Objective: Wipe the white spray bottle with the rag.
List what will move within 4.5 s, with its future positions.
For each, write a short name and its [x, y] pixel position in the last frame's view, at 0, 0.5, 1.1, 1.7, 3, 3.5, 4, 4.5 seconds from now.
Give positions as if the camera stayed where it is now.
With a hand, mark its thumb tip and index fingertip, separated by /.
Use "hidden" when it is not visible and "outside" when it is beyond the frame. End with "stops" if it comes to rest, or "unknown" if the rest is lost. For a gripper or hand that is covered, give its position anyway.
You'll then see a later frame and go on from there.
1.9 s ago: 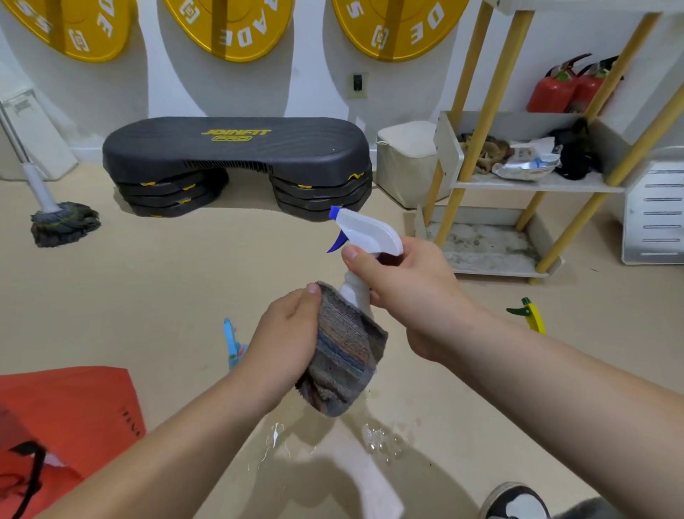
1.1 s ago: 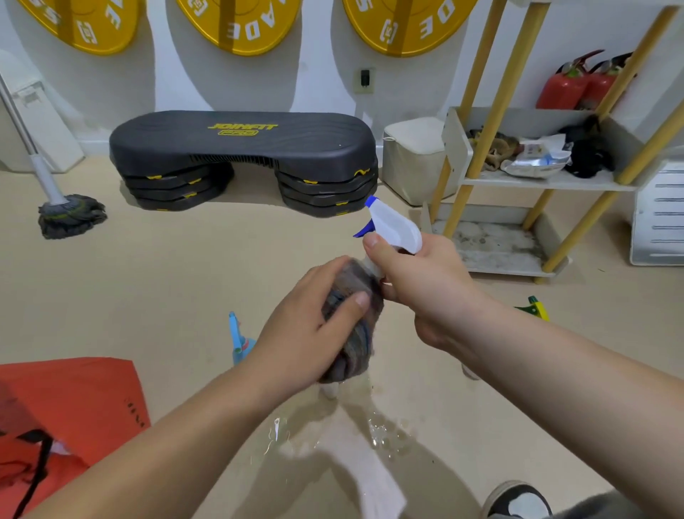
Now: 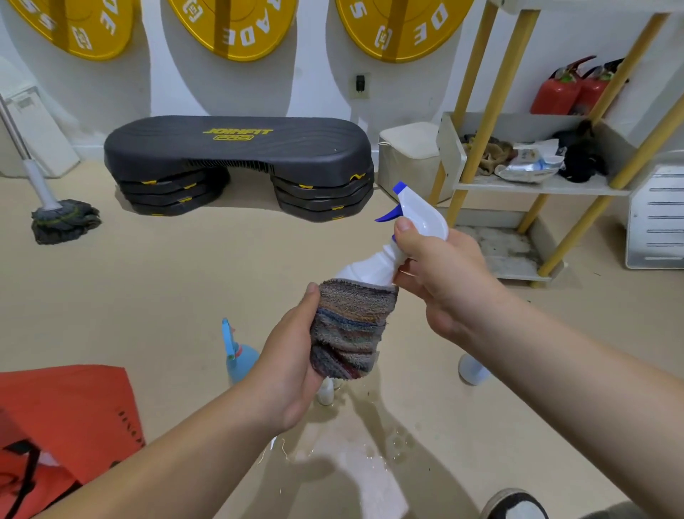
white spray bottle with blue nozzle: [372, 274] [349, 279] [323, 312] [341, 336] [346, 319] [365, 266] [376, 281] [333, 328]
gray striped rag: [349, 326] [352, 324] [317, 347] [333, 352] [344, 359] [347, 323] [302, 319] [308, 318]
left hand: [312, 287]/[346, 301] [341, 295]/[352, 272] [313, 262]/[337, 290] [308, 276]/[340, 285] [340, 283]/[351, 308] [308, 286]/[346, 302] [282, 280]/[291, 290] [316, 268]/[341, 283]
right hand: [396, 226]/[395, 221] [336, 248]/[339, 246] [342, 267]/[327, 266] [332, 262]/[339, 282] [349, 243]/[343, 249] [414, 211]/[405, 218] [419, 221]/[415, 228] [341, 255]/[328, 259]

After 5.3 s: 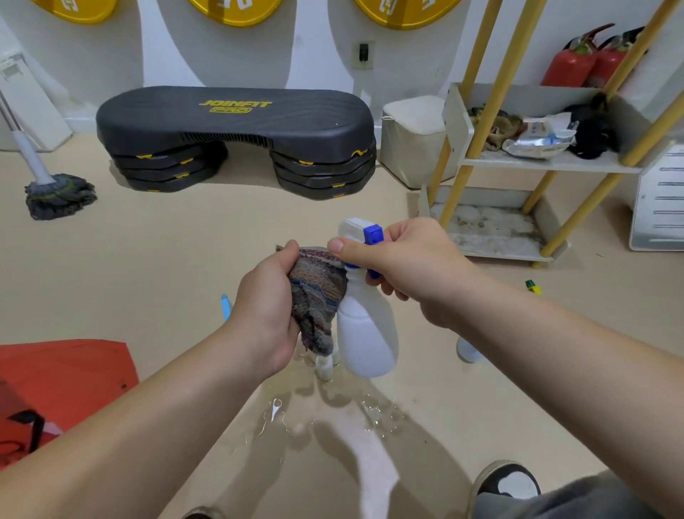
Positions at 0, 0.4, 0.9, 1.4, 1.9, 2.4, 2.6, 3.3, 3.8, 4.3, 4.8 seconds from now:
white spray bottle with blue nozzle: [363, 303] [382, 297] [381, 285] [350, 306] [355, 286] [356, 314] [374, 289] [368, 300] [334, 285] [367, 308] [404, 315]
gray striped rag: [315, 294] [350, 332] [323, 298] [335, 268] [304, 301] [319, 340] [331, 364] [346, 316] [315, 308] [327, 313] [373, 284]
left hand: [296, 243]/[326, 257] [342, 277]/[364, 298] [292, 240]/[319, 257] [344, 278]/[340, 245] [305, 250]/[322, 274] [347, 284]/[378, 298] [345, 303]/[366, 314] [343, 275]/[365, 289] [310, 254]/[328, 270] [338, 254]/[350, 273] [381, 268]/[404, 278]
right hand: [332, 244]/[365, 260] [336, 236]/[374, 254] [388, 214]/[386, 235] [348, 224]/[347, 252] [381, 202]/[372, 228] [359, 208]/[354, 242] [390, 191]/[382, 224] [340, 229]/[372, 262] [341, 250]/[335, 265] [342, 251]/[350, 267] [375, 257]/[380, 265]

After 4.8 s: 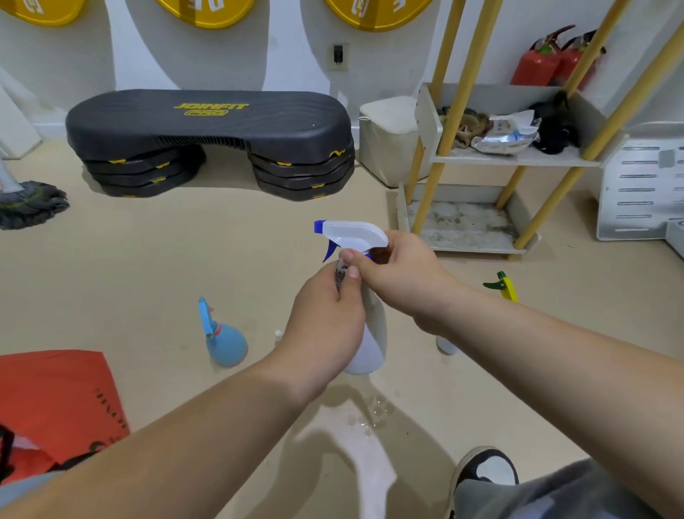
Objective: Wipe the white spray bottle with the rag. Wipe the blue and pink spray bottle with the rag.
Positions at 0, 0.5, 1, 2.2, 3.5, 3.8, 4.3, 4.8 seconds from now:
white spray bottle with blue nozzle: [366, 305] [495, 318] [514, 346] [468, 365] stops
gray striped rag: [341, 278] [454, 326] [460, 359] [353, 337] [214, 354] [195, 331] [241, 358] [259, 285]
blue and pink spray bottle: [222, 339] [222, 339] [222, 339] [222, 339] [237, 333] [237, 305] [296, 314] [333, 306]
left hand: [348, 262]/[371, 271] [445, 268]/[460, 291] [454, 314]/[461, 336] [358, 312]/[361, 311] [219, 309]/[213, 320] [224, 278]/[206, 294] [270, 271]/[232, 307] [236, 258]/[243, 226]
right hand: [344, 252]/[350, 260] [481, 271]/[488, 267] [526, 320]/[534, 328] [365, 286]/[355, 325] [241, 312]/[254, 323] [247, 291]/[254, 294] [282, 289]/[278, 289] [313, 279]/[308, 281]

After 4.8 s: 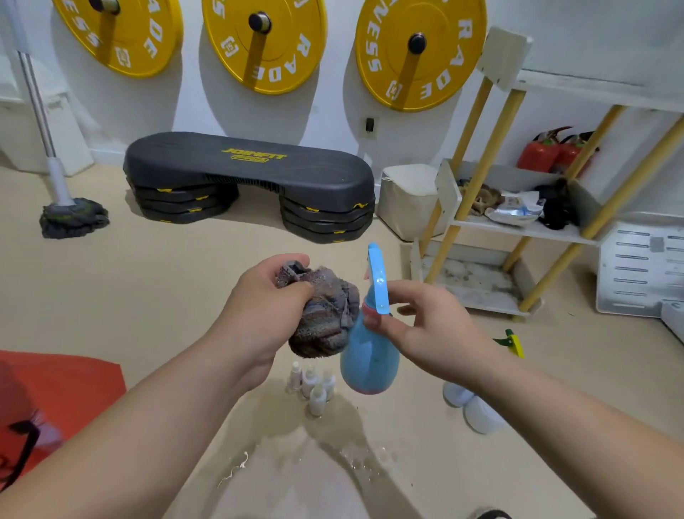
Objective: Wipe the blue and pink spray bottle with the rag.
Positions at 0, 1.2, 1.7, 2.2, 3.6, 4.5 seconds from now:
gray striped rag: [320, 310] [381, 321] [320, 285] [337, 298] [357, 347] [390, 325]
blue and pink spray bottle: [371, 337] [387, 380] [378, 358] [386, 373] [396, 356] [382, 347]
left hand: [305, 285]/[313, 260] [362, 333]/[403, 306] [305, 285]/[337, 257] [321, 299]/[359, 281] [357, 296]/[369, 303] [425, 344]/[414, 286]
right hand: [366, 310]/[362, 311] [384, 333]/[368, 328] [367, 325]/[356, 328] [366, 328]/[364, 338] [377, 308]/[382, 322] [391, 280]/[391, 300]

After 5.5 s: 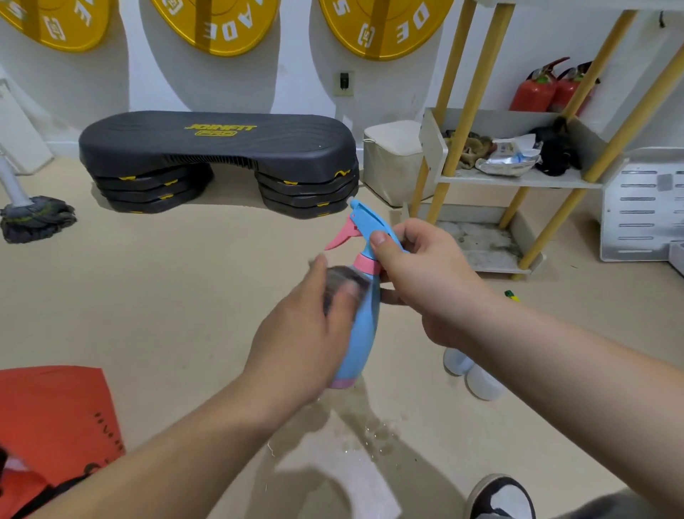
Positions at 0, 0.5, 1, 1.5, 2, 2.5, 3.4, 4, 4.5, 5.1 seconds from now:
gray striped rag: [344, 287] [341, 289] [331, 374] [317, 279] [330, 285] [299, 323] [319, 375] [326, 307] [314, 347] [332, 272]
blue and pink spray bottle: [361, 305] [349, 318] [371, 296] [348, 327] [322, 349] [332, 344] [370, 314] [364, 313] [354, 318] [357, 325]
left hand: [346, 286]/[346, 268] [360, 283]/[361, 255] [318, 306]/[335, 333] [325, 277]/[331, 310] [349, 285]/[340, 298] [337, 258]/[353, 282] [331, 313]/[352, 335] [319, 276]/[340, 313] [312, 292]/[330, 315] [335, 278]/[353, 285]
right hand: [371, 234]/[375, 254] [357, 244]/[363, 263] [412, 223]/[401, 238] [367, 246]/[361, 266] [347, 249]/[338, 279] [352, 246]/[349, 277] [392, 216]/[383, 235] [386, 228]/[380, 242] [367, 230]/[367, 245] [368, 240]/[364, 249]

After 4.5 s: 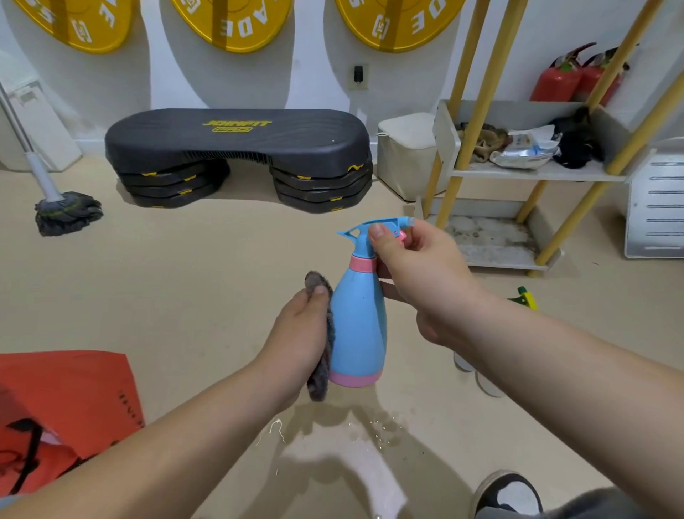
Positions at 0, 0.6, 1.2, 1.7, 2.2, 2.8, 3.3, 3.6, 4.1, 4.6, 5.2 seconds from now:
gray striped rag: [320, 337] [337, 265] [341, 342] [325, 283] [359, 266] [295, 315] [297, 338] [367, 283] [360, 275] [315, 277] [318, 307]
blue and pink spray bottle: [358, 310] [360, 317] [382, 282] [370, 280] [358, 257] [331, 329] [342, 330] [379, 331] [357, 251] [339, 313] [348, 312]
left hand: [318, 284]/[336, 307] [339, 270]/[357, 278] [333, 299]/[356, 315] [335, 298]/[340, 274] [350, 298]/[358, 264] [340, 262]/[347, 261] [339, 279]/[347, 298] [374, 301]/[384, 291] [365, 294]/[374, 269] [304, 259]/[324, 262] [314, 248]/[316, 284]
right hand: [371, 224]/[372, 239] [373, 234]/[369, 243] [432, 212]/[425, 217] [405, 203]/[400, 211] [356, 225]/[354, 248] [346, 244]/[340, 263] [352, 250]/[371, 262] [354, 245]/[382, 253] [356, 244]/[383, 254] [366, 241]/[376, 251] [384, 249]/[383, 265]

